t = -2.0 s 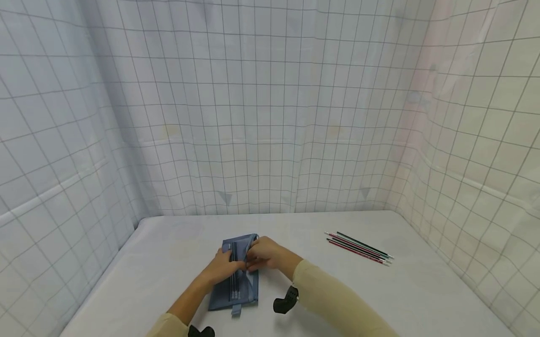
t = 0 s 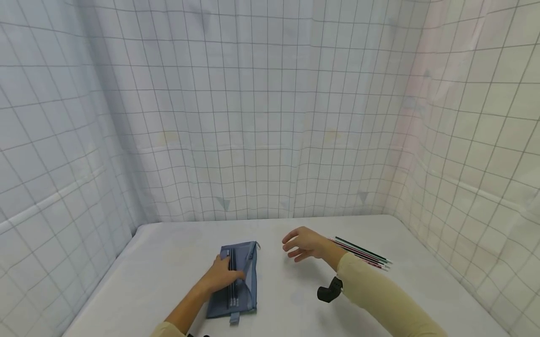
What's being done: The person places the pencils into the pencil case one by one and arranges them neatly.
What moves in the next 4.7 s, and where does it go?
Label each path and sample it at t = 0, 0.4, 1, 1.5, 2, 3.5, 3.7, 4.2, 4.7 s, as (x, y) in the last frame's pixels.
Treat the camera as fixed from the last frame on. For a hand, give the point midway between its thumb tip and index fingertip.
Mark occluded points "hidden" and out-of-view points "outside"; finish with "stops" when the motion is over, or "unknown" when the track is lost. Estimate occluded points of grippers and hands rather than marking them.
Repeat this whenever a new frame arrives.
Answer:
red pencil: (355, 256) (355, 256) (355, 256) (355, 256) (353, 255) (350, 249) (347, 249) (332, 248) (316, 254)
right hand: (274, 245) (290, 244) (308, 241) (328, 244) (340, 253) (332, 250) (329, 249) (316, 247) (298, 248)

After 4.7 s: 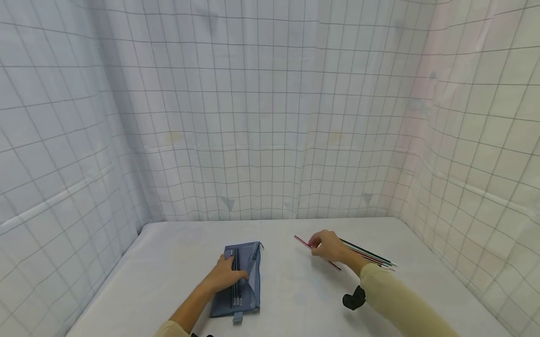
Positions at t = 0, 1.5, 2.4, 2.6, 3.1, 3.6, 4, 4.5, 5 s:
red pencil: (319, 255) (265, 274) (248, 273) (241, 272) (236, 273) hidden hidden hidden hidden
right hand: (301, 249) (253, 261) (240, 260) (237, 259) (238, 259) (247, 253) (256, 249) (272, 244) (290, 243)

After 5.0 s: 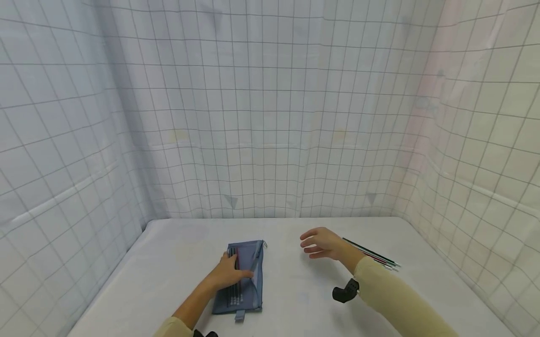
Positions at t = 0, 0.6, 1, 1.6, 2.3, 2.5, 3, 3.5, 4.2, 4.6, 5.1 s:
dark green pencil: (362, 256) (362, 256) (362, 256) (362, 256) (360, 256) (359, 256) (355, 251) (339, 250) (318, 257) (303, 261) (287, 267)
right hand: (293, 241) (311, 240) (327, 241) (343, 247) (346, 253) (344, 254) (340, 252) (323, 246) (302, 248) (290, 248) (275, 253)

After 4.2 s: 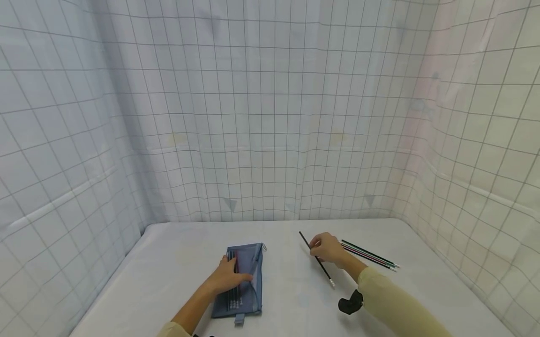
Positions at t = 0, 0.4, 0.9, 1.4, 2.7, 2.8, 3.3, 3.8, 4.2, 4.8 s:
dark green pencil: (317, 259) (303, 263) (287, 269) (272, 274) (255, 275) (254, 275) (250, 275) (244, 276) hidden hidden
right hand: (301, 250) (289, 250) (275, 256) (262, 262) (246, 266) (245, 266) (245, 261) (245, 261) (250, 255) (260, 251)

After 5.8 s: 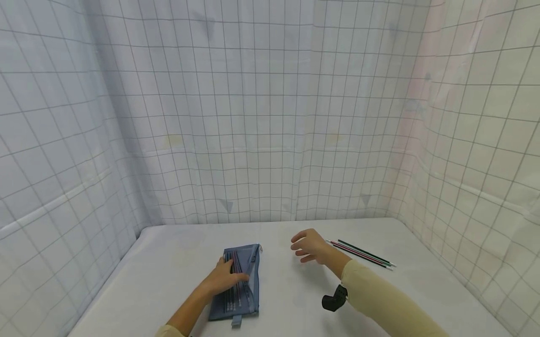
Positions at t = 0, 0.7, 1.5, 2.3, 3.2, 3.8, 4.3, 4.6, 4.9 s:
dark green pencil: (361, 256) (361, 256) (361, 256) (359, 255) (353, 249) (338, 250) (323, 252) (310, 255) (297, 262)
right hand: (283, 244) (314, 245) (345, 250) (343, 254) (337, 247) (321, 246) (306, 248) (293, 250) (280, 254)

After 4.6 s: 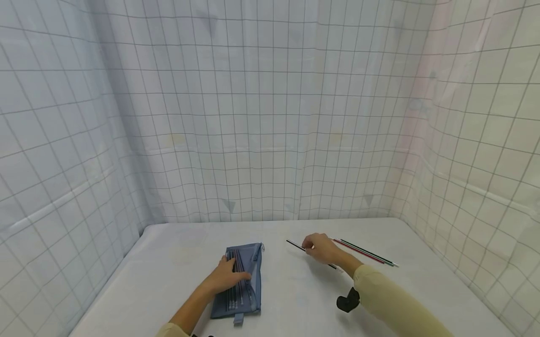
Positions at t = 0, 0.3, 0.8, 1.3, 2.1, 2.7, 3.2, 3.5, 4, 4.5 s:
dark green pencil: (312, 255) (299, 261) (279, 274) (263, 281) (248, 277) (243, 278) hidden hidden hidden hidden
right hand: (295, 250) (282, 253) (264, 262) (250, 266) (245, 267) (243, 267) (248, 262) (253, 258) (267, 251) (282, 247)

